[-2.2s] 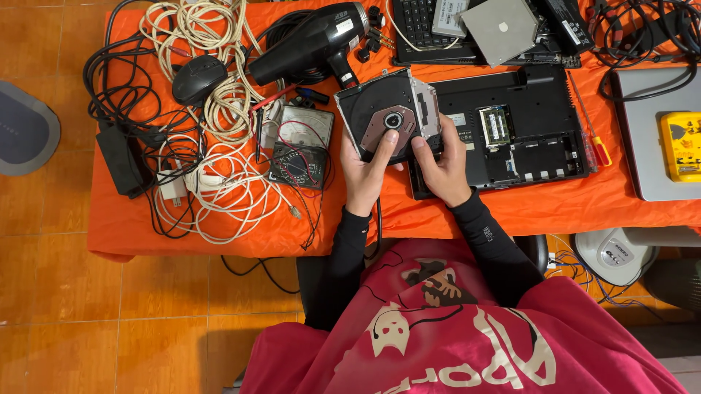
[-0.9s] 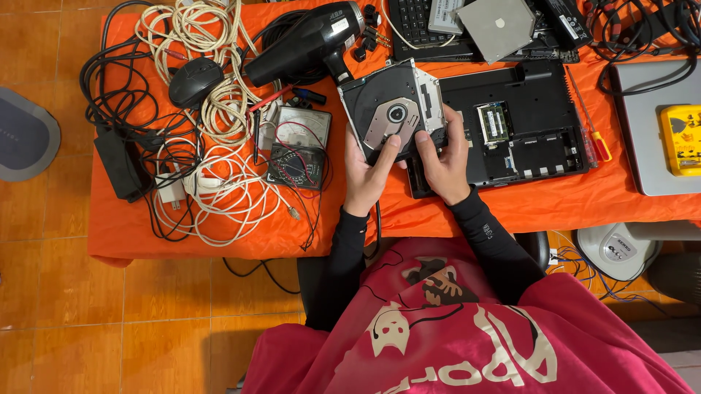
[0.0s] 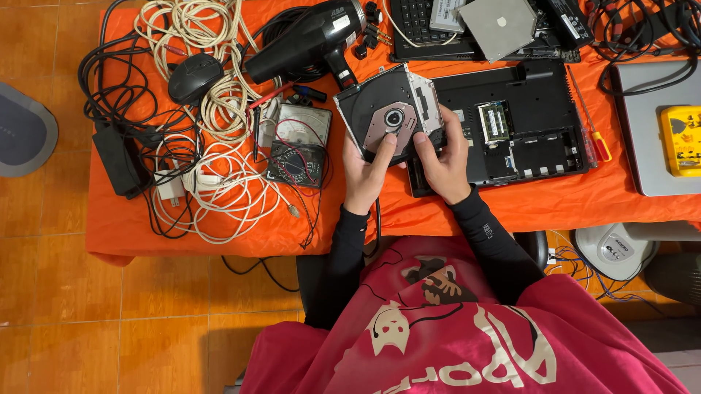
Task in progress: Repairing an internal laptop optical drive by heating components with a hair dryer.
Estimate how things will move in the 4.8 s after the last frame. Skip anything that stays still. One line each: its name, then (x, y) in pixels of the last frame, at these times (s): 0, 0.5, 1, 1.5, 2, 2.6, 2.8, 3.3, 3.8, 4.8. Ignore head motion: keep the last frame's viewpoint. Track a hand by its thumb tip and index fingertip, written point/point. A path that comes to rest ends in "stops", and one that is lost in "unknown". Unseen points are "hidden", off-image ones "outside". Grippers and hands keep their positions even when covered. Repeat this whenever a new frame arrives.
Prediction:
black and silver optical drive: (389, 114) (388, 115) (401, 111) (381, 112) (272, 104) (269, 114) (269, 108) (354, 68) (394, 62) (394, 66)
black hair dryer: (308, 38) (308, 38) (308, 38) (308, 38) (298, 21) outside outside (581, 126) (562, 113) (562, 120)
left hand: (392, 137)/(381, 116) (393, 134)/(384, 116) (396, 151)/(389, 115) (383, 133)/(377, 112) (264, 134)/(259, 107) (261, 147)/(257, 120) (261, 142)/(261, 116) (342, 99)/(341, 82) (376, 94)/(382, 77) (370, 88)/(382, 80)
right hand: (419, 136)/(429, 105) (419, 135)/(430, 104) (433, 128)/(440, 104) (456, 139)/(436, 110) (330, 84)/(336, 44) (368, 58)/(379, 37) (439, 65)/(438, 45) (526, 153)/(530, 172) (517, 147)/(521, 154) (510, 151)/(512, 152)

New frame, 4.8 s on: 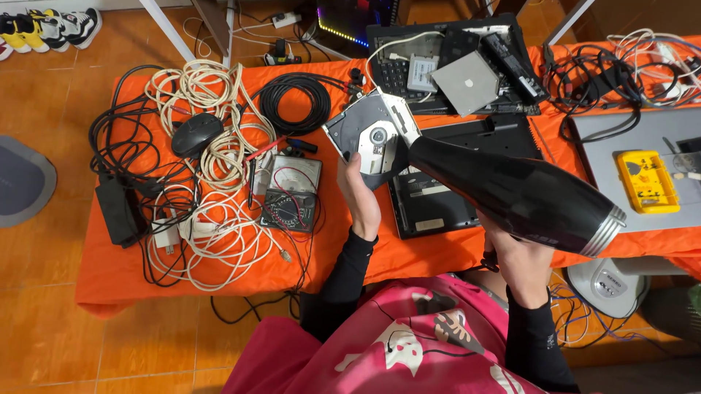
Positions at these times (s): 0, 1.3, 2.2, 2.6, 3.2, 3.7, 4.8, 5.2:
black and silver optical drive: (373, 138) (380, 135) (385, 143) (390, 144) (410, 154) (418, 155) (394, 143) (393, 143)
black hair dryer: (520, 195) (524, 206) (538, 202) (534, 202) (548, 196) (535, 201) (509, 208) (502, 211)
left hand: (352, 157)/(364, 149) (386, 161)/(375, 144) (367, 165)/(372, 150) (366, 166)/(375, 169) (376, 165)/(380, 180) (384, 164)/(400, 155) (362, 163)/(364, 181) (366, 168)/(373, 171)
right hand: (482, 216)/(484, 216) (487, 223)/(492, 225) (496, 220)/(501, 216) (494, 220)/(499, 219) (501, 212)/(511, 206) (487, 216)/(491, 220) (476, 232)/(468, 218) (482, 239)/(465, 217)

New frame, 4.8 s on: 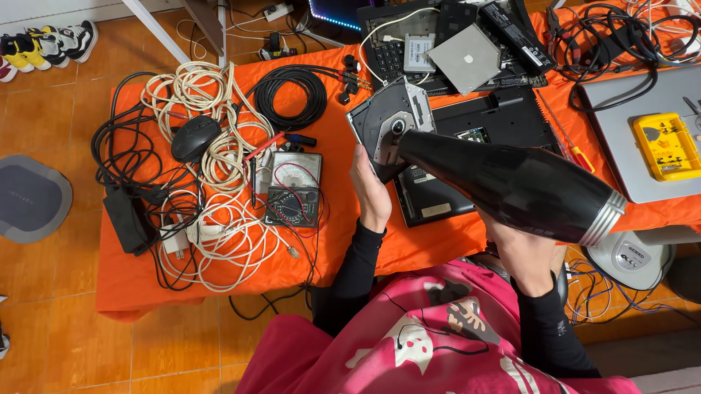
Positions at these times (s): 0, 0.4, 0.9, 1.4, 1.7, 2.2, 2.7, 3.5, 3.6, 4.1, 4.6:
left hand: (359, 151)/(364, 169) (364, 156)/(372, 158) (365, 156)/(368, 168) (368, 160)/(370, 154) (360, 152)/(365, 168) (363, 154)/(368, 167) (371, 161)/(371, 149) (371, 162)/(368, 147) (370, 161)/(368, 147) (372, 163)/(365, 144) (373, 164)/(362, 145)
right hand: (483, 212)/(474, 198) (490, 219)/(470, 198) (489, 222)/(469, 197) (492, 221)/(471, 198) (491, 221)/(470, 200) (494, 218)/(473, 196) (489, 214)/(474, 198) (482, 217)/(474, 199) (496, 219)/(474, 198) (487, 216)/(475, 199) (480, 212)/(479, 197)

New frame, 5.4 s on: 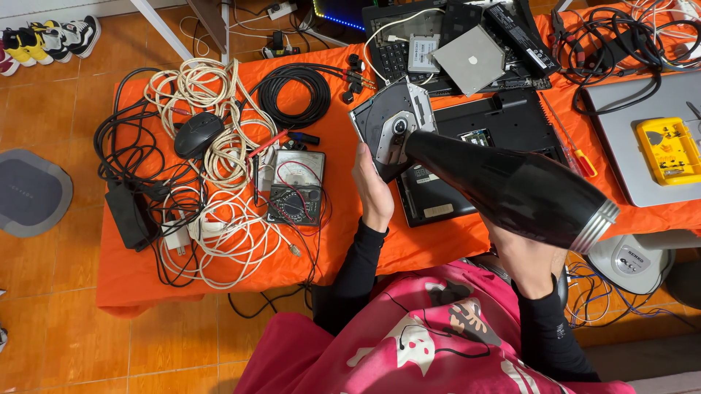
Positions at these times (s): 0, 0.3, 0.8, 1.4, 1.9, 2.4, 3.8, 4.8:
left hand: (366, 153)/(371, 165) (374, 160)/(372, 144) (376, 163)/(364, 143) (375, 164)/(365, 144) (374, 165)/(364, 144) (371, 156)/(373, 152) (372, 163)/(359, 144) (370, 162)/(353, 144)
right hand: (498, 220)/(479, 200) (496, 220)/(479, 201) (486, 216)/(480, 201) (485, 213)/(482, 199) (491, 214)/(481, 199) (489, 213)/(480, 198) (489, 202)/(493, 194) (487, 203)/(492, 197)

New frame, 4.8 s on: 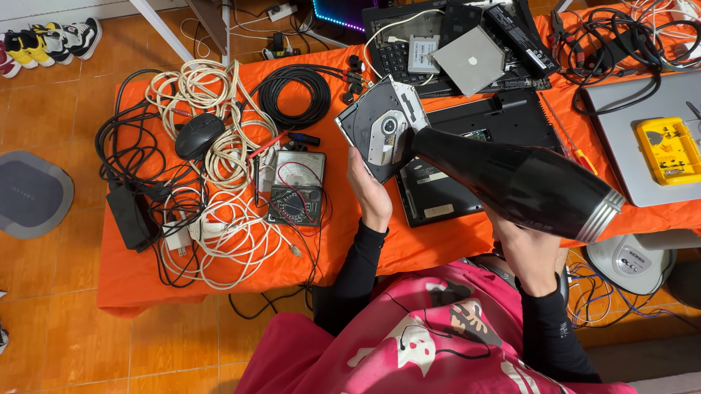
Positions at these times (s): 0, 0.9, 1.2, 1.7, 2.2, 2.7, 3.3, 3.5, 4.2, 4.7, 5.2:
black and silver optical drive: (382, 128) (378, 128) (377, 127) (377, 128) (377, 128) (372, 121) (369, 123) (366, 119) (365, 113) (370, 113) (385, 113)
black hair dryer: (520, 183) (520, 181) (519, 181) (519, 180) (523, 180) (503, 193) (504, 195) (505, 194) stops
left hand: (370, 164)/(353, 147) (367, 167)/(349, 150) (366, 167)/(349, 150) (366, 166)/(348, 150) (368, 168)/(350, 152) (371, 169)/(351, 152) (360, 166)/(343, 148) (339, 152)/(350, 128) (342, 151)/(349, 131) (351, 152)/(351, 133) (362, 149)/(384, 149)
right hand: (487, 205)/(491, 198) (486, 203)/(491, 193) (485, 202)/(490, 194) (486, 202)/(490, 196) (489, 202)/(493, 198) (491, 224)/(472, 205) (490, 226)/(475, 209) (484, 226)/(476, 213) (490, 221)/(474, 204) (479, 221)/(474, 208) (482, 218)/(471, 204)

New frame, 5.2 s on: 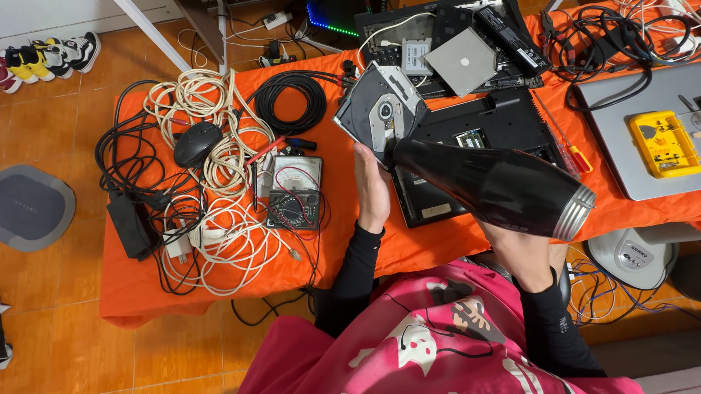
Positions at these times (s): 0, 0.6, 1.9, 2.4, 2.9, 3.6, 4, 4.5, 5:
black and silver optical drive: (381, 114) (398, 117) (431, 126) (435, 125) (443, 124) (431, 126) (419, 122) (423, 124) (429, 123)
black hair dryer: (498, 187) (505, 184) (531, 178) (537, 176) (556, 174) (574, 162) (553, 166) (557, 169) (547, 172)
left hand: (358, 149)/(381, 150) (370, 148)/(386, 162) (404, 148)/(417, 123) (410, 149)/(416, 123) (415, 154)/(422, 128) (405, 154)/(415, 124) (395, 155)/(413, 162) (398, 152)/(409, 127) (405, 153)/(414, 127)
right hand: (480, 216)/(469, 202) (487, 217)/(473, 200) (496, 199)/(500, 196) (498, 196)/(502, 201) (510, 195)/(517, 191) (526, 180)/(538, 174) (512, 186)/(521, 179) (511, 189)/(521, 180) (504, 193)/(510, 190)

